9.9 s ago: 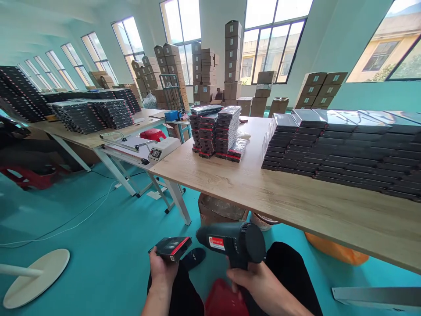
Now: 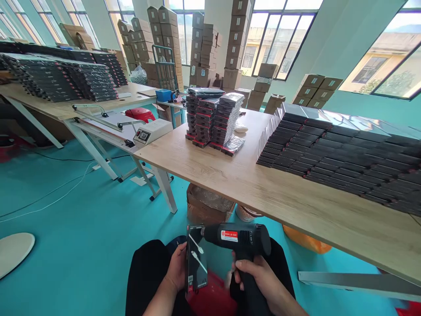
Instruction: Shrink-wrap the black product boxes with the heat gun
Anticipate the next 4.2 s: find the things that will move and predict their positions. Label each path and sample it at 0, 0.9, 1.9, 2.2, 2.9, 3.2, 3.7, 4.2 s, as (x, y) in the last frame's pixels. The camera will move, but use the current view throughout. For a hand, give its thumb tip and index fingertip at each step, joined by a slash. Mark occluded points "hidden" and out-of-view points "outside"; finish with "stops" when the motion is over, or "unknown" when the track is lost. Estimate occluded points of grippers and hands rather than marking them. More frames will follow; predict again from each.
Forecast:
black heat gun: (242, 241) (230, 258) (225, 246) (232, 223) (232, 268) (230, 262) (234, 236) (235, 229)
black cable product box: (197, 257) (197, 255) (194, 255) (196, 255) (193, 255) (187, 248) (167, 219) (171, 223)
left hand: (189, 241)/(197, 243) (193, 243)/(198, 242) (189, 241)/(197, 238) (190, 242)/(198, 240) (187, 240)/(194, 236) (180, 235)/(189, 229) (154, 214)/(165, 203) (163, 214)/(169, 203)
right hand: (235, 264)/(230, 260) (234, 287)/(229, 281) (230, 281)/(228, 276) (226, 245)/(228, 238) (246, 298)/(239, 290) (239, 294)/(229, 285) (228, 271)/(226, 270) (233, 262)/(230, 261)

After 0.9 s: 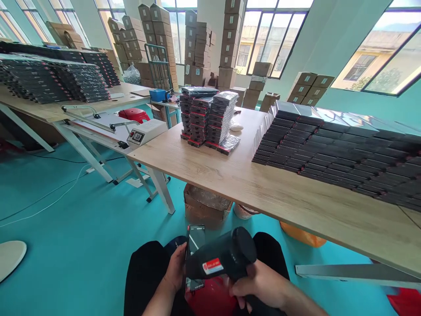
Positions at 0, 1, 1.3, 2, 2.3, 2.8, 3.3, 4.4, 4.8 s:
black heat gun: (227, 256) (223, 244) (229, 222) (229, 266) (227, 260) (231, 234) (232, 228) (232, 207) (243, 227)
black cable product box: (195, 255) (193, 255) (194, 255) (191, 255) (185, 248) (164, 220) (168, 224) (180, 231) (162, 222)
left hand: (190, 242)/(196, 242) (187, 241)/(194, 237) (188, 242)/(195, 239) (185, 240)/(192, 236) (177, 236)/(186, 229) (150, 215)/(162, 204) (160, 215)/(166, 204) (172, 221)/(184, 219) (150, 220)/(156, 212)
right hand: (231, 285)/(227, 279) (228, 279)/(225, 274) (223, 244)/(225, 237) (243, 295)/(236, 287) (237, 291)/(226, 283) (225, 269)/(224, 268) (230, 260)/(227, 259) (227, 239)/(221, 234) (238, 262)/(234, 259)

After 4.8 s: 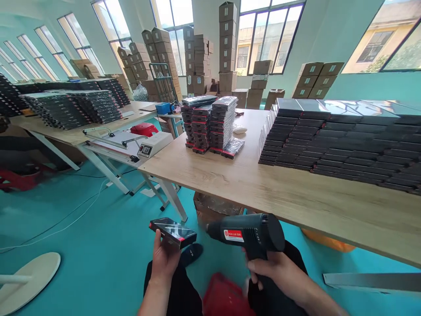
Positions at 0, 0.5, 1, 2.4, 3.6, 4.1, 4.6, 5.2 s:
black heat gun: (251, 234) (237, 242) (232, 259) (244, 238) hidden (260, 236) (241, 236) (252, 240)
black cable product box: (173, 232) (165, 234) hidden (186, 248) (175, 258) (189, 265) (193, 268) (190, 257)
right hand: (248, 273)/(244, 269) (235, 273)/(233, 276) (234, 295)/(233, 296) (246, 267)/(238, 261) unknown

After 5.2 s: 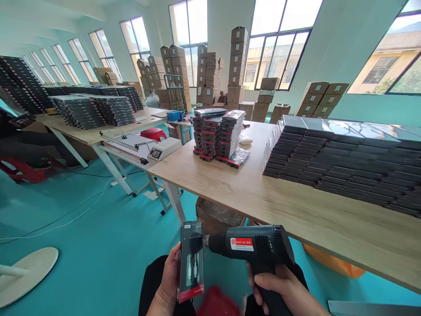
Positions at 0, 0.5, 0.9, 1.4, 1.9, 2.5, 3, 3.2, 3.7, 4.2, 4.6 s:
black heat gun: (255, 248) (233, 258) (222, 294) (236, 264) (238, 252) (253, 261) (253, 262) (253, 268) (256, 241) (239, 243) (253, 234)
black cable product box: (191, 261) (191, 264) (189, 256) (172, 243) (170, 243) (173, 246) (176, 246) (177, 246) (184, 252) (182, 246) (188, 243)
left hand: (185, 241)/(196, 241) (189, 243)/(198, 241) (185, 240)/(192, 238) (162, 237)/(173, 231) (161, 238)/(170, 231) (166, 243)/(169, 230) unknown
right hand: (251, 273)/(244, 267) (241, 300)/(242, 299) (240, 315)/(242, 311) (239, 305)/(239, 310) (233, 293)/(234, 299) (262, 302)/(251, 299) (260, 294)/(253, 296) (259, 297)/(251, 296) (257, 267)/(249, 263) (240, 279)/(236, 275) (244, 263)/(240, 258)

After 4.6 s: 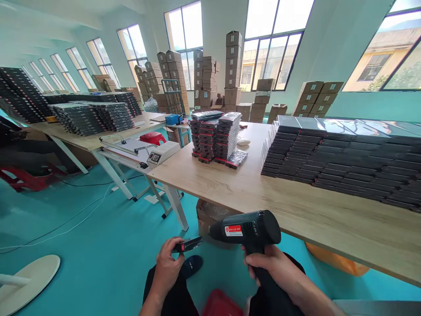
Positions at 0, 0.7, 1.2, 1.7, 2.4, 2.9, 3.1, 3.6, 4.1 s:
black heat gun: (250, 233) (238, 240) (228, 251) (244, 240) (228, 288) (223, 235) (213, 240) (221, 229) (211, 279)
black cable product box: (187, 245) (184, 246) (180, 248) (189, 243) (175, 277) (181, 278) (183, 278) (184, 272) (182, 264)
left hand: (183, 252)/(183, 241) (184, 252)/(186, 240) (185, 249)/(189, 240) (182, 249)/(184, 239) (174, 241)/(189, 240) unknown
right hand: (242, 261)/(238, 257) (241, 269)/(236, 264) (232, 285)/(229, 280) (245, 269)/(239, 262) outside/(240, 311) (220, 268)/(217, 259) (219, 267)/(217, 258) (220, 258)/(218, 250) (224, 307)/(218, 293)

